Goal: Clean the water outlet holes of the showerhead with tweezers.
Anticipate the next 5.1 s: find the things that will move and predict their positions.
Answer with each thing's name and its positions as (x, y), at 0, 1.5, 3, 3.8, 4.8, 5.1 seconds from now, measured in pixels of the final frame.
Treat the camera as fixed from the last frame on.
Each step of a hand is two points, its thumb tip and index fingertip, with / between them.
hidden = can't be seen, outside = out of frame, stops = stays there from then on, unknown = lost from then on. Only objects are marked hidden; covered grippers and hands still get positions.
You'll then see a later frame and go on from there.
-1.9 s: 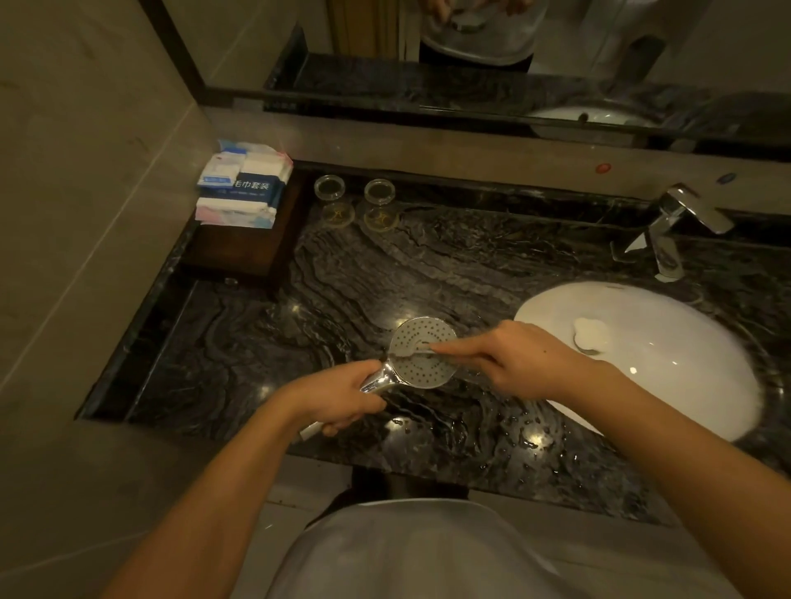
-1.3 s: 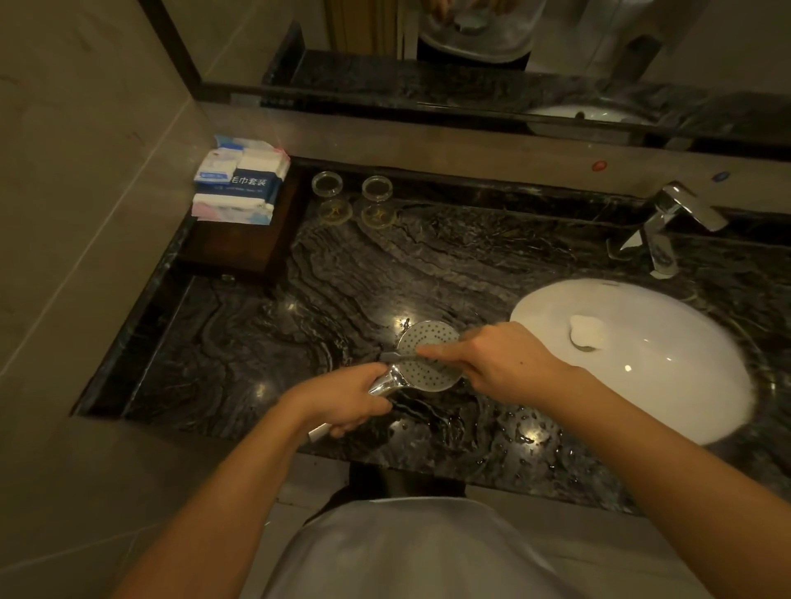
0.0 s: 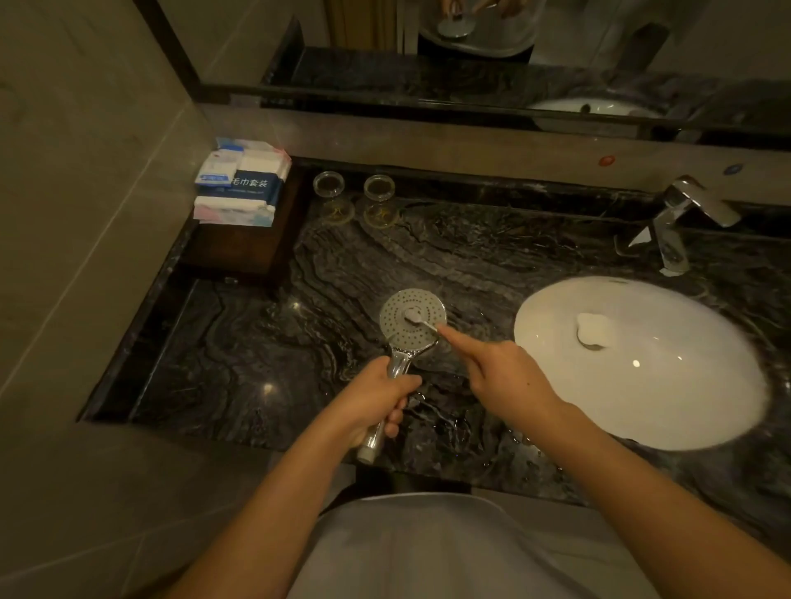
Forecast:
small white-handled toothbrush: (445, 335) (431, 335) (423, 354) (440, 333) (449, 329) (447, 335)
left hand: (419, 378)/(410, 379) (418, 368)/(408, 372) (401, 381)/(405, 371) (396, 392)/(396, 385) stops
right hand: (462, 352)/(434, 315) (446, 364)/(429, 317) (448, 372)/(418, 330) (457, 352)/(433, 315) (465, 351)/(449, 310) (464, 357)/(446, 317)

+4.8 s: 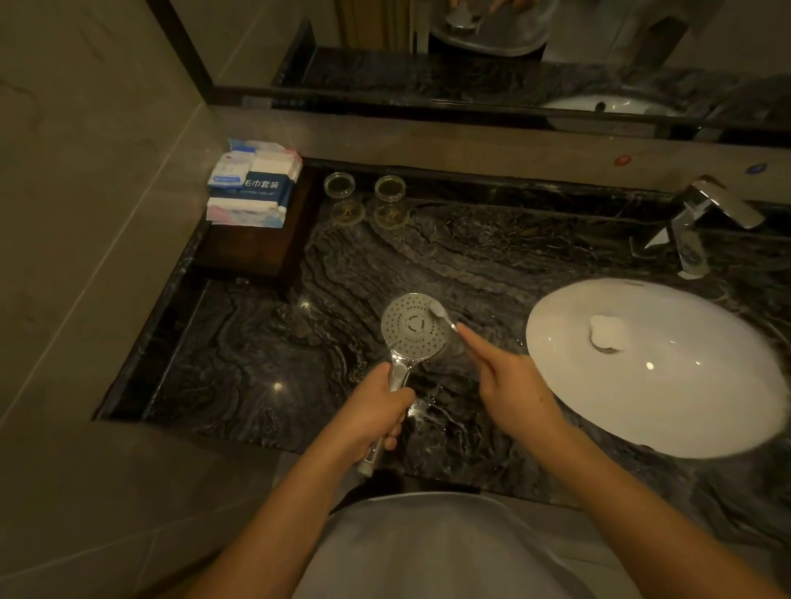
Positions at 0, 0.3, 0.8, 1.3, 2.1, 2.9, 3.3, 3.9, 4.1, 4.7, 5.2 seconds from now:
small white-handled toothbrush: (461, 333) (458, 339) (439, 349) (453, 325) (447, 327) (467, 318) (456, 320) (443, 331) (450, 322) (439, 332) (444, 321)
left hand: (408, 395)/(409, 387) (410, 394)/(411, 389) (397, 398)/(403, 381) (403, 402)/(404, 392) (414, 401)/(418, 391) (417, 404)/(416, 396) (417, 394)/(414, 390) (422, 383)/(415, 379) (422, 381)/(416, 379) (420, 375)/(416, 370) (417, 384)/(413, 377)
right hand: (476, 356)/(460, 314) (476, 361)/(458, 321) (457, 363)/(430, 335) (468, 340)/(442, 306) (463, 352)/(443, 304) (475, 339)/(459, 290) (467, 347)/(451, 293) (460, 359)/(435, 306) (465, 349)/(444, 297) (459, 360)/(430, 309) (465, 346)/(434, 301)

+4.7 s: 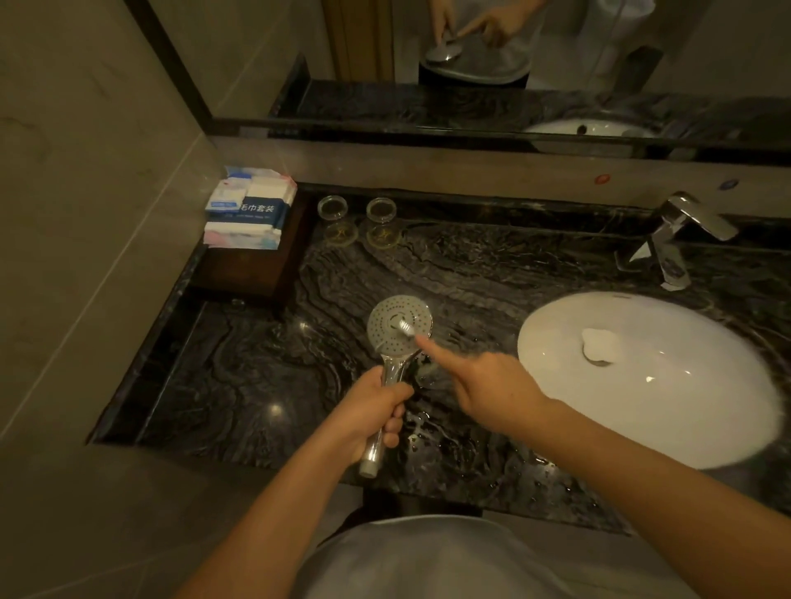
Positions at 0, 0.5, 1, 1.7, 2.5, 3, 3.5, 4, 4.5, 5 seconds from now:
chrome handheld showerhead: (397, 348) (395, 355) (383, 346) (381, 323) (395, 336) (394, 338) (419, 344) (412, 335) (404, 338) (381, 336)
small white-handled toothbrush: (428, 346) (432, 335) (429, 331) (463, 321) (427, 325) (431, 344) (429, 318) (425, 303) (420, 328) (453, 376)
left hand: (411, 389)/(407, 384) (408, 398)/(404, 391) (398, 389)/(392, 384) (400, 363)/(395, 362) (419, 376)/(419, 372) (416, 375)/(413, 370) (422, 383)/(423, 376) (411, 375)/(412, 368) (406, 379)/(409, 370) (387, 379)/(387, 371)
right hand: (448, 372)/(417, 323) (454, 358)/(422, 315) (456, 353)/(420, 314) (468, 347)/(459, 298) (432, 364)/(428, 308) (433, 385)/(430, 332) (436, 355)/(430, 298) (433, 339)/(427, 281) (429, 366)/(419, 308) (459, 400)/(450, 354)

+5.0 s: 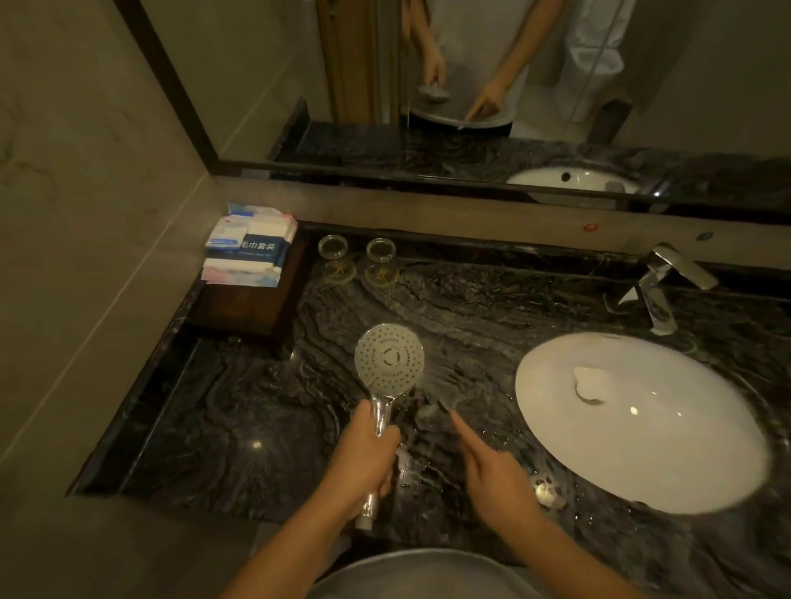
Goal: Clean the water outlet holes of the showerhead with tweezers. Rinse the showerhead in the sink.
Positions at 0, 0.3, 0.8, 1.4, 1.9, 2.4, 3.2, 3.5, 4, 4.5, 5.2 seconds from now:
chrome handheld showerhead: (387, 383) (368, 386) (363, 400) (369, 414) (570, 503) (735, 596) (676, 438) (675, 395) (661, 380) (649, 367) (640, 359)
small white-handled toothbrush: (459, 424) (453, 406) (413, 413) (389, 421) stops
chrome faucet lever: (686, 267) (686, 267) (686, 267) (686, 267) (686, 267) (686, 267) (686, 267) (681, 264) (643, 263) stops
left hand: (393, 427)/(392, 420) (386, 430)/(383, 424) (381, 443)/(376, 438) (377, 459)/(371, 456) (566, 563)/(566, 551) outside (700, 482)/(694, 479) (700, 431)/(697, 429) (684, 410)/(681, 409) (672, 397)/(668, 394) (663, 382)/(657, 384)
right hand: (464, 448)/(455, 402) (452, 414)/(453, 404) (407, 416)/(415, 426) (431, 435)/(442, 437) (656, 584)/(668, 580) outside (757, 439)/(751, 401) (705, 311)/(693, 277) (662, 278)/(648, 255) (663, 272)/(642, 259) (663, 266)/(641, 258)

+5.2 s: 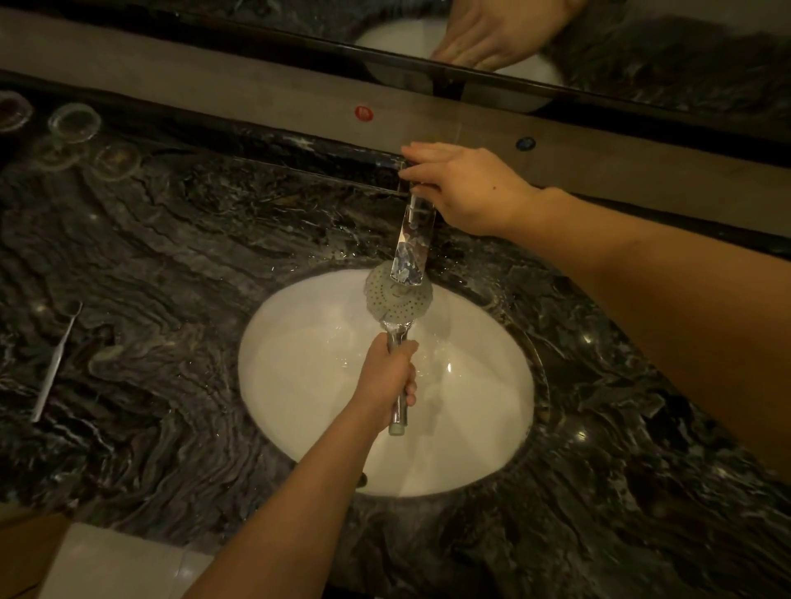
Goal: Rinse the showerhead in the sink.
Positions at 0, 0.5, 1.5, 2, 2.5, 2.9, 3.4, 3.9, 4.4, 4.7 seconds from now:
chrome handheld showerhead: (398, 314) (385, 285) (340, 321) (409, 330) (410, 299) (376, 282) (301, 286) (377, 324) (402, 317) (403, 304)
left hand: (413, 347)/(410, 347) (431, 301)/(425, 298) (377, 332)/(367, 335) (440, 351)/(411, 374) (443, 320)/(419, 335) (413, 282)/(418, 285) (310, 254)/(336, 267) (391, 358)/(380, 346) (411, 353)/(405, 348) (415, 323)/(415, 335)
right hand: (416, 185)/(402, 168) (417, 186)/(403, 170) (420, 185)/(403, 173) (422, 186)/(406, 180) (422, 186)/(408, 186) stops

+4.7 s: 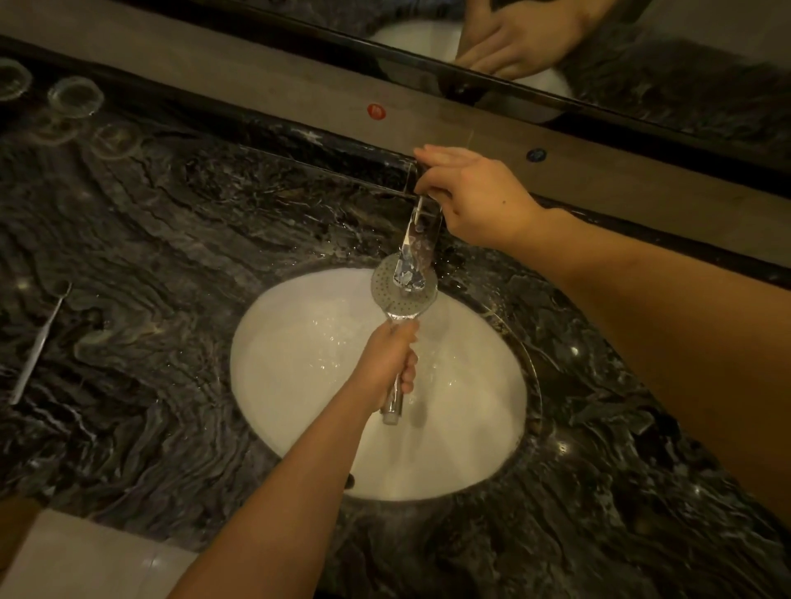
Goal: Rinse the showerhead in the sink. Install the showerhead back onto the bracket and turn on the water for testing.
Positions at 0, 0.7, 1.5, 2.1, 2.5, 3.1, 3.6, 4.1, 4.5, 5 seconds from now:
chrome handheld showerhead: (403, 306) (350, 253) (354, 299) (316, 357) (277, 411) outside outside hidden hidden hidden
chrome faucet lever: (435, 172) (437, 173) (437, 180) (453, 197) (453, 197) (453, 197) hidden hidden hidden hidden
left hand: (414, 326)/(412, 339) (374, 260)/(378, 257) (357, 316)/(366, 314) (337, 383)/(335, 390) (305, 445)/(295, 455) outside outside unknown
right hand: (435, 191)/(420, 189) (438, 191)/(420, 190) (445, 218)/(425, 204) (403, 360)/(407, 316) (364, 509)/(370, 463) outside outside unknown

